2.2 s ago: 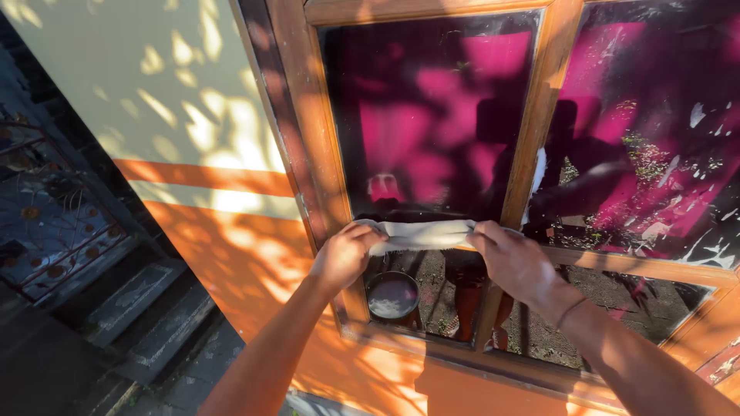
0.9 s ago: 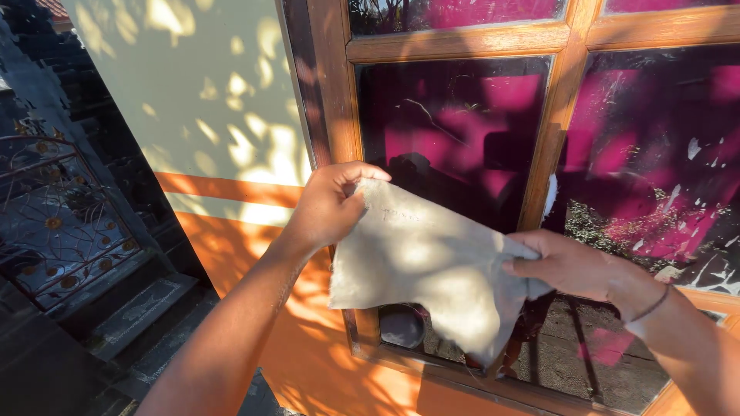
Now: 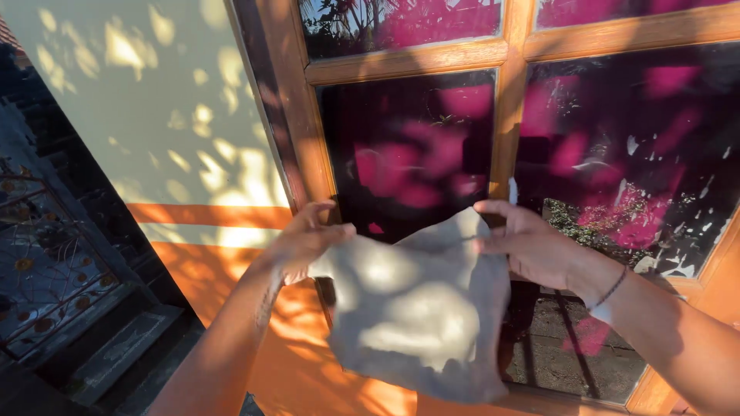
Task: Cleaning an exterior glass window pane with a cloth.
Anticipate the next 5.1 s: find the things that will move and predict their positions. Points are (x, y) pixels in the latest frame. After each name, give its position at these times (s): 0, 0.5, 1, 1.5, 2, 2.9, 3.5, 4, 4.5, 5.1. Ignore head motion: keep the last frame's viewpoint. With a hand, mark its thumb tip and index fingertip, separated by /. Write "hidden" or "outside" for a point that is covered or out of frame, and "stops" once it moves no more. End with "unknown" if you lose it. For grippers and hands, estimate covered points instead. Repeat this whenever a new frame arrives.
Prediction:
light grey cleaning cloth: (419, 306) (424, 236) (435, 163) (426, 130) (431, 124) (426, 251) (458, 118) (446, 244) (432, 228) (440, 133)
left hand: (351, 231)/(341, 204) (334, 196)/(337, 176) (326, 117)/(328, 120) (405, 128)/(389, 89) (416, 137)/(400, 101) (415, 278)/(406, 250) (454, 141)/(433, 91) (452, 275)/(450, 236) (432, 252)/(410, 216) (438, 143)/(418, 105)
right hand: (476, 254)/(463, 227) (516, 178)/(504, 157) (504, 103)/(503, 107) (440, 140)/(428, 106) (424, 145)/(410, 113) (432, 283)/(421, 257) (461, 147)/(454, 107) (454, 280)/(456, 246) (432, 254)/(428, 233) (431, 154)/(435, 128)

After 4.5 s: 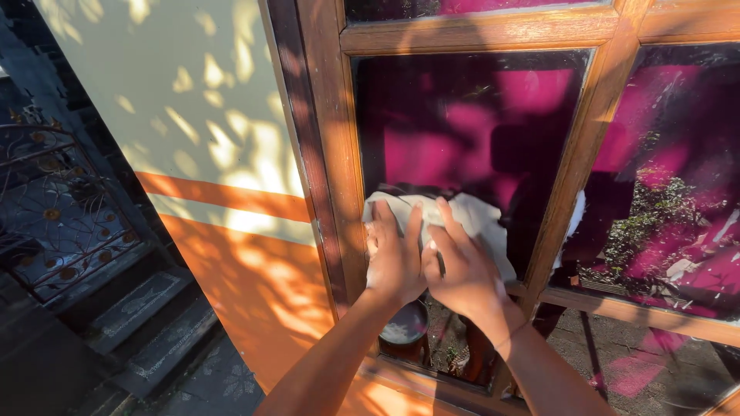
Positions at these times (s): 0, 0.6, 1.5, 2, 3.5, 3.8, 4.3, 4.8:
light grey cleaning cloth: (437, 225) (456, 112) (447, 241) (438, 110) (485, 117) (463, 252) (506, 192) (449, 135)
left hand: (434, 252)/(413, 208) (453, 125)/(432, 74) (443, 270)/(452, 229) (423, 139)/(419, 91) (490, 137)/(479, 83) (465, 274)/(470, 235) (496, 230)/(556, 173) (442, 162)/(409, 87)
right hand: (433, 257)/(430, 231) (440, 140)/(449, 106) (439, 275)/(461, 241) (421, 134)/(430, 104) (494, 141)/(506, 101) (455, 295)/(476, 255) (448, 255)/(500, 205) (432, 173)/(451, 125)

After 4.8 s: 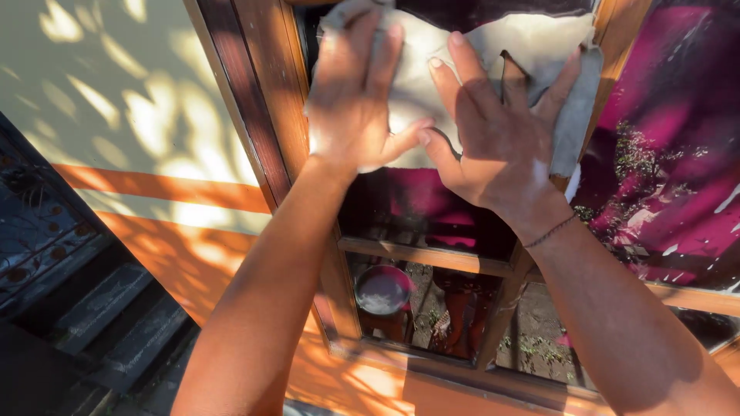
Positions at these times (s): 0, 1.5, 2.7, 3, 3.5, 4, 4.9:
light grey cleaning cloth: (445, 87) (425, 244) (438, 90) (440, 83) (432, 160) (426, 254) outside
left hand: (437, 122)/(394, 25) (349, 218)/(347, 200) (419, 100)/(397, 30) (424, 99)/(402, 31) (419, 174)/(403, 123) (408, 274)/(400, 237) outside
right hand: (426, 136)/(448, 73) (524, 235)/(524, 226) (425, 123)/(479, 36) (426, 113)/(467, 28) (428, 193)/(459, 132) (434, 276)/(445, 237) outside

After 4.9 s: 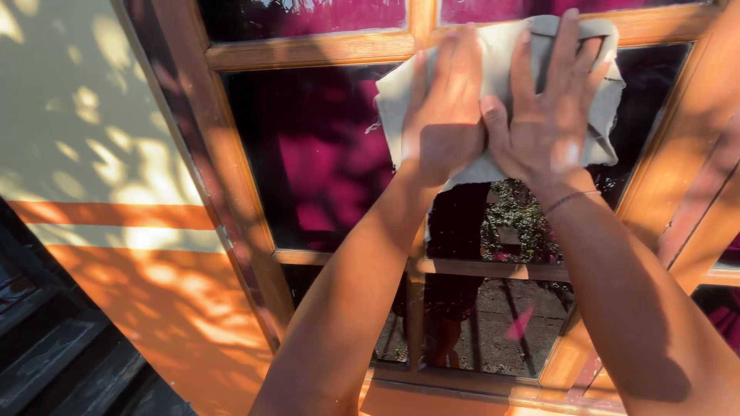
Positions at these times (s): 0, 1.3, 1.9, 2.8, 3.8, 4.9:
light grey cleaning cloth: (495, 92) (473, 250) (497, 148) (488, 249) (584, 146) (464, 281)
left hand: (483, 96)/(475, 40) (461, 267)/(451, 234) (487, 181)/(484, 131) (487, 274)/(471, 238) (562, 168)/(592, 125) (459, 292)/(461, 266)
right hand: (490, 102)/(531, 44) (468, 264)/(486, 232) (487, 173)/(504, 131) (477, 274)/(500, 240) (578, 155)/(621, 114) (458, 285)/(462, 273)

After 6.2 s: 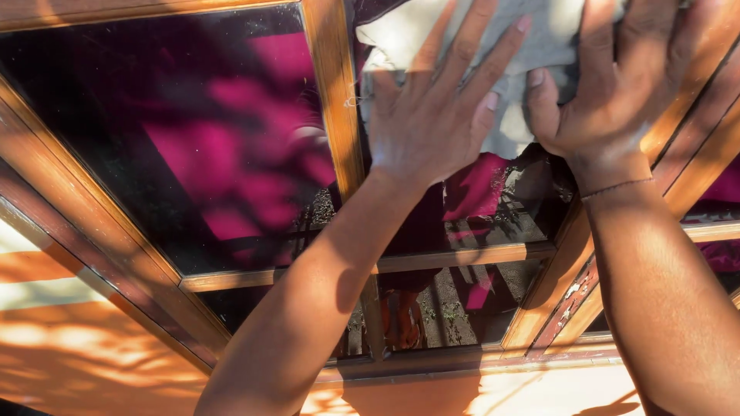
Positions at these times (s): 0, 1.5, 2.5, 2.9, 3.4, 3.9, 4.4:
light grey cleaning cloth: (515, 64) (404, 260) (431, 46) (507, 41) (487, 176) (470, 257) (468, 344)
left hand: (482, 92)/(522, 23) (412, 295)/(393, 244) (456, 143)/(431, 103) (517, 109)/(533, 17) (472, 207)/(498, 162) (429, 285)/(446, 262) (413, 294)/(410, 269)
right hand: (539, 79)/outside (400, 288)/(407, 244) (382, 93)/(359, 40) (549, 77)/(583, 13) (497, 196)/(543, 149) (489, 277)/(517, 245) (541, 306)/(535, 275)

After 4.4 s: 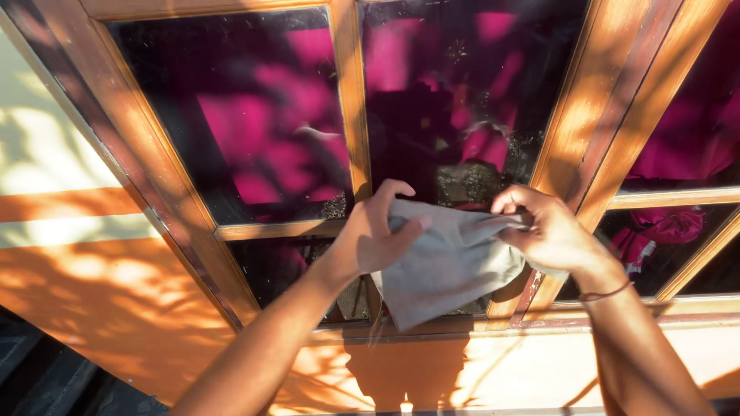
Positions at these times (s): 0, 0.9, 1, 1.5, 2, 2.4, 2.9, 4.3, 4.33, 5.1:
light grey cleaning cloth: (445, 257) (462, 31) (458, 35) (456, 53) (440, 159) (435, 204) (431, 182) (449, 38) (447, 39) (436, 154)
left hand: (405, 214)/(404, 199) (427, 41)/outside (423, 56)/(443, 2) (440, 90)/(443, 47) (423, 182)/(427, 153) (405, 229)/(423, 200) (416, 204)/(413, 176) (444, 68)/(440, 33) (443, 70)/(439, 38) (420, 177)/(420, 158)
right hand: (501, 230)/(497, 208) (486, 27)/outside (459, 42)/(498, 2) (446, 78)/(486, 20) (429, 173)/(471, 137) (435, 219)/(467, 196) (452, 198)/(468, 175) (453, 52)/outside (451, 55)/outside (433, 165)/(476, 126)

